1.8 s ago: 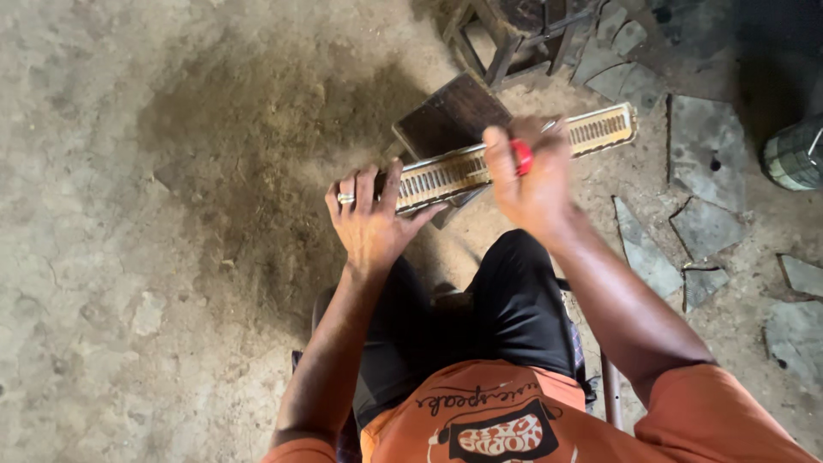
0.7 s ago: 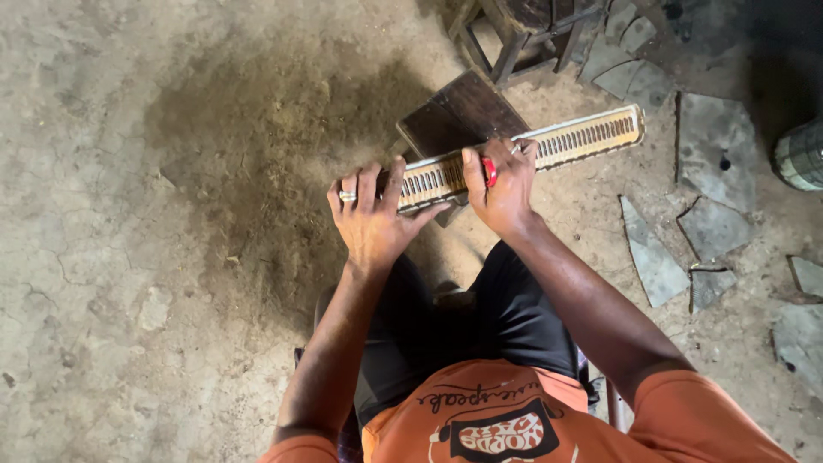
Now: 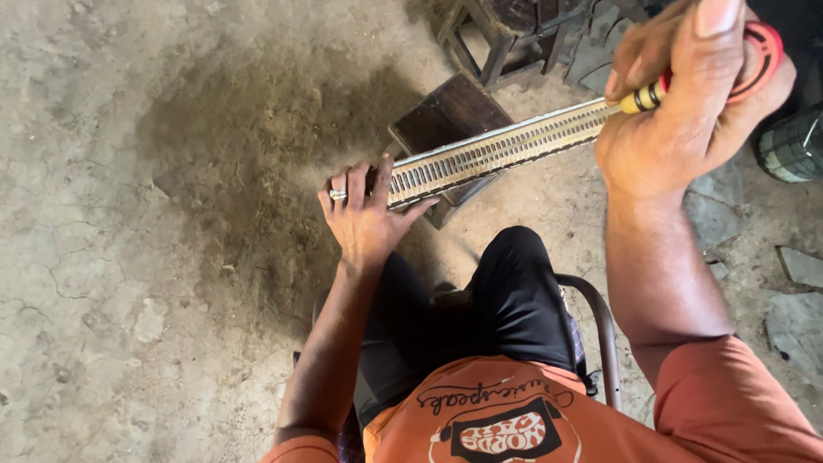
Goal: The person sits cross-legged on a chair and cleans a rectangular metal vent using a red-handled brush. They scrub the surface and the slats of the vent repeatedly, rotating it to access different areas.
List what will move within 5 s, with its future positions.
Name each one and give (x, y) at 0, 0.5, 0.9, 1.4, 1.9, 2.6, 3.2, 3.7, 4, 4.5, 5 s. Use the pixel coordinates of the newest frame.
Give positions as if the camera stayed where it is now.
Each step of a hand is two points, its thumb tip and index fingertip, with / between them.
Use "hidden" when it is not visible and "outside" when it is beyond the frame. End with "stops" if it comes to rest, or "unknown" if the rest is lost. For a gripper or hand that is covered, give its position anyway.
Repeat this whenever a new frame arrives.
red-handled cleaning rod: (669, 90) (677, 93) (634, 108) (461, 154) (533, 119) (520, 128) (471, 158) (665, 121) (679, 130) (685, 136) (637, 147)
right hand: (722, 22)/(680, 46) (742, 24)/(684, 55) (664, 63)/(637, 65) (443, 133)/(456, 143) (499, 99)/(502, 131) (490, 104)/(498, 143) (457, 133)/(468, 159) (722, 69)/(701, 74) (742, 74)/(693, 107) (753, 83)/(697, 116) (641, 104)/(633, 104)

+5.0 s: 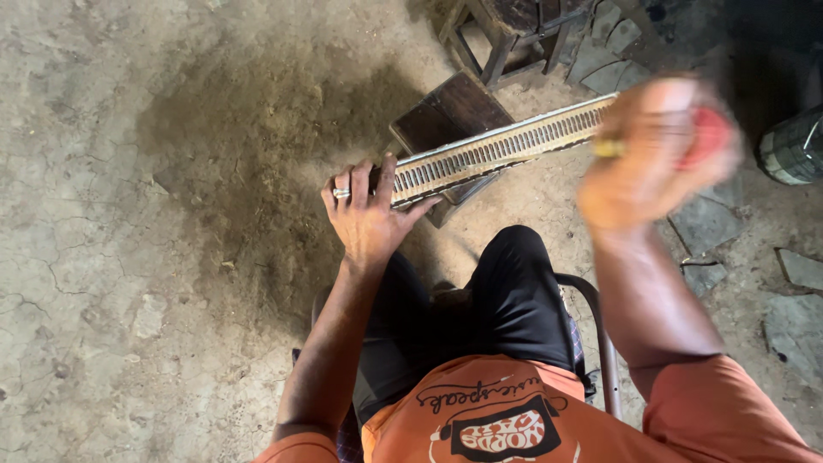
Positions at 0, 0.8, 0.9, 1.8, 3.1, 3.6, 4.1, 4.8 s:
red-handled cleaning rod: (643, 145) (521, 141) (539, 127) (524, 144) (475, 154) (460, 151) (476, 140) (472, 136)
left hand: (434, 201)/(390, 158) (433, 196)/(388, 156) (432, 195)/(388, 158) (433, 199)/(390, 157) (431, 195)/(392, 157) (455, 268)/(442, 242) (383, 238)/(347, 199) (387, 221)/(324, 190)
right hand: (647, 102)/(639, 103) (486, 116)/(492, 143) (506, 106)/(515, 136) (493, 121)/(497, 146) (444, 147)/(448, 146) (435, 146)/(442, 150) (452, 136)/(453, 141) (448, 133)/(453, 138)

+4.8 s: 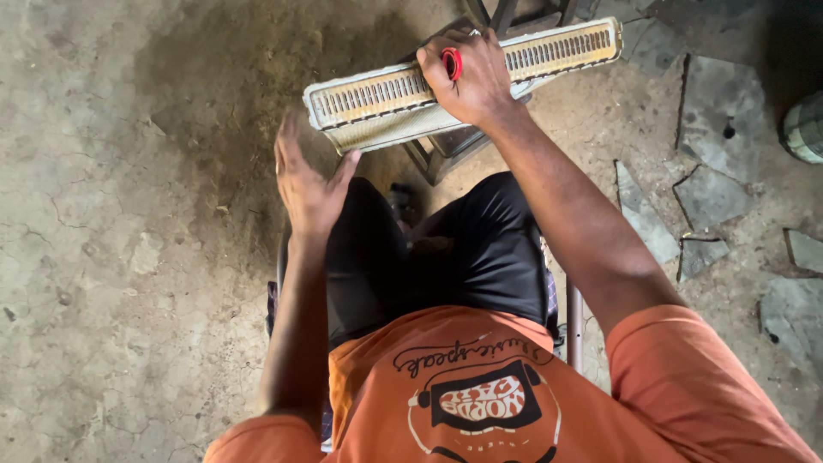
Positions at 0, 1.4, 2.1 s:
rectangular slatted metal vent: (463, 84) (458, 136) (455, 140)
red-handled cleaning rod: (451, 63) (448, 126) (438, 117)
left hand: (359, 151)/(291, 109) (392, 152)/(376, 124) (389, 143)/(363, 114)
right hand: (424, 56)/(432, 65) (430, 121)/(438, 119) (510, 145)/(507, 133)

